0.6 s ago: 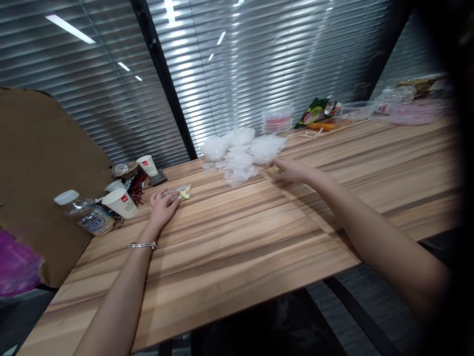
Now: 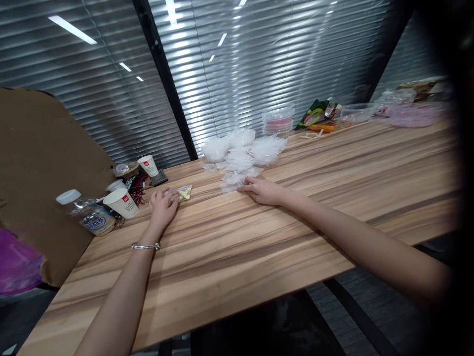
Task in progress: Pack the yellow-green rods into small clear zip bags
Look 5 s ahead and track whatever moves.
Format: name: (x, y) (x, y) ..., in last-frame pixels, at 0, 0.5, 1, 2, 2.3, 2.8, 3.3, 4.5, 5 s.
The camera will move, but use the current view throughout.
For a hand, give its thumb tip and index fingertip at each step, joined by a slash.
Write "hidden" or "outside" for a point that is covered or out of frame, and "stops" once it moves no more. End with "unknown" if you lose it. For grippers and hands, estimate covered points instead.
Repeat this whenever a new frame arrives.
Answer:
yellow-green rod: hidden (226, 208) (228, 200) (232, 200) (228, 202) (227, 200) (228, 199) (231, 202) (230, 204)
small clear zip bag: (236, 182) (217, 205) (217, 211) (218, 212) (218, 215) (213, 211) (212, 211) (223, 209) (224, 210)
small clear zip bag: (229, 186) (219, 184) stops
left hand: (179, 198)/(179, 193) (212, 212)/(214, 202) (224, 223)/(221, 206) (224, 220)/(223, 206) (226, 222)/(224, 209) (221, 214)/(218, 213) (220, 213)/(223, 204) (221, 217)/(229, 211) (223, 218)/(231, 215)
right hand: (250, 193)/(239, 190) (230, 210)/(219, 205) (231, 207)/(222, 197) (232, 193)/(232, 190) (233, 194)/(232, 192) (234, 193)/(234, 192) (234, 193)/(234, 193) (233, 195)/(235, 195) (232, 198)/(233, 197)

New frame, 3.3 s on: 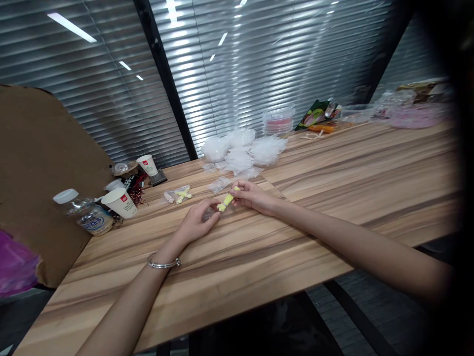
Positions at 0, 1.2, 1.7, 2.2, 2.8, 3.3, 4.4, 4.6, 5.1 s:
small clear zip bag: (211, 212) (222, 209) (223, 211) (224, 211) (223, 212) (223, 211) (219, 209) (218, 209) (212, 207)
left hand: (219, 214)/(222, 205) (221, 218)/(228, 211) (223, 219)/(230, 216) (224, 219)/(229, 220) (224, 218)/(226, 222) (224, 214)/(227, 214) (220, 209)/(217, 208) (221, 209)/(218, 207) (219, 207)/(217, 199)

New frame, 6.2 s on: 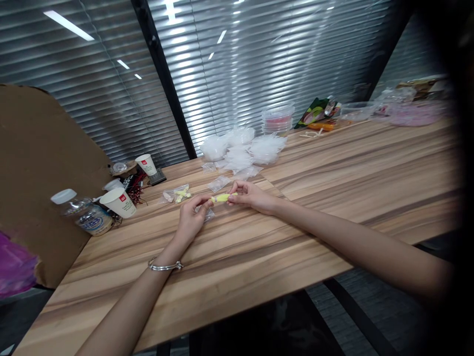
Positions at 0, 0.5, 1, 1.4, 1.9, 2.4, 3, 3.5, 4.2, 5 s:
yellow-green rod: (222, 198) (222, 198) (223, 195) (219, 214) (225, 198) (225, 197) (223, 201) (220, 202) (218, 205) (216, 204)
left hand: (212, 202)/(214, 200) (212, 202)/(214, 202) (210, 200)/(214, 197) (202, 199)/(206, 198) (209, 200)/(210, 198) (221, 212)/(215, 194) (222, 211)/(215, 195) (220, 209)/(217, 193) (223, 211)/(219, 192) (226, 216)/(224, 194)
right hand: (232, 198)/(233, 196) (231, 200)/(232, 197) (232, 193)/(234, 194) (227, 212)/(229, 208) (230, 195)/(235, 195) (231, 193)/(234, 194) (230, 198)/(227, 195) (228, 201)/(228, 199) (228, 202)/(226, 201) (227, 204)/(230, 205)

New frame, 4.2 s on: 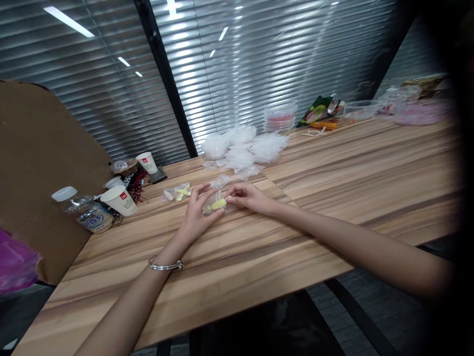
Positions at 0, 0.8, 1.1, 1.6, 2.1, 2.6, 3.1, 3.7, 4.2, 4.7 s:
right hand: (229, 201)/(227, 199) (228, 203)/(231, 203) (229, 200)/(234, 203) (228, 203)/(233, 204) (227, 202)/(225, 203) (229, 205)/(221, 203) (230, 210)/(220, 204) (228, 205)/(224, 200) (229, 208)/(222, 204) (230, 211)/(221, 205)

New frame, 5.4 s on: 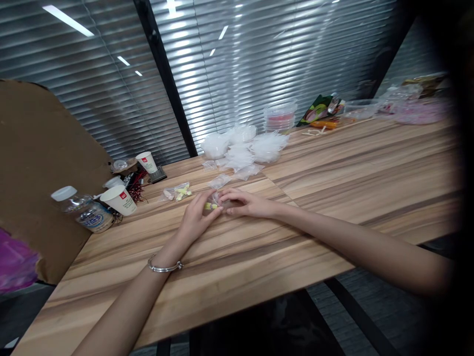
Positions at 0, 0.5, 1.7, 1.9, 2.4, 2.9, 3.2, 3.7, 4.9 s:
left hand: (221, 208)/(218, 191) (221, 209)/(220, 192) (224, 214)/(224, 196) (224, 214)/(224, 196) (223, 213)/(224, 197) (222, 213)/(225, 198) (222, 212)/(223, 197) (221, 212)/(224, 198) (225, 213)/(218, 190)

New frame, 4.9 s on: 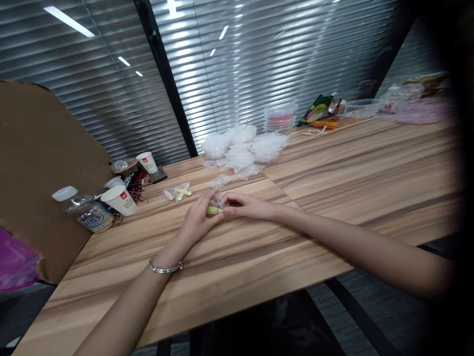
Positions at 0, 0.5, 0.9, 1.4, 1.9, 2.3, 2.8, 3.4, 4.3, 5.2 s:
yellow-green rod: (213, 210) (221, 196) (223, 196) (225, 192) (222, 195) (219, 195) (217, 197) (220, 197) (219, 193) (221, 190)
small clear zip bag: (216, 204) (221, 196) (223, 196) (224, 193) (222, 195) (221, 195) (218, 198) (220, 199) (222, 190) (221, 189)
left hand: (225, 214)/(218, 190) (211, 195)/(211, 190) (215, 199)/(215, 202) (213, 198)/(213, 193) (215, 200)/(214, 199) (217, 202)/(215, 197) (215, 200)/(215, 199) (213, 197)/(213, 197) (208, 192)/(212, 194) (213, 199)/(211, 194)
right hand: (226, 212)/(223, 211) (231, 190)/(229, 191) (232, 189)/(232, 191) (234, 186)/(235, 188) (232, 189)/(233, 190) (231, 191)/(232, 192) (229, 193)/(233, 198) (231, 189)/(231, 194) (238, 178)/(232, 190) (234, 184)/(231, 191)

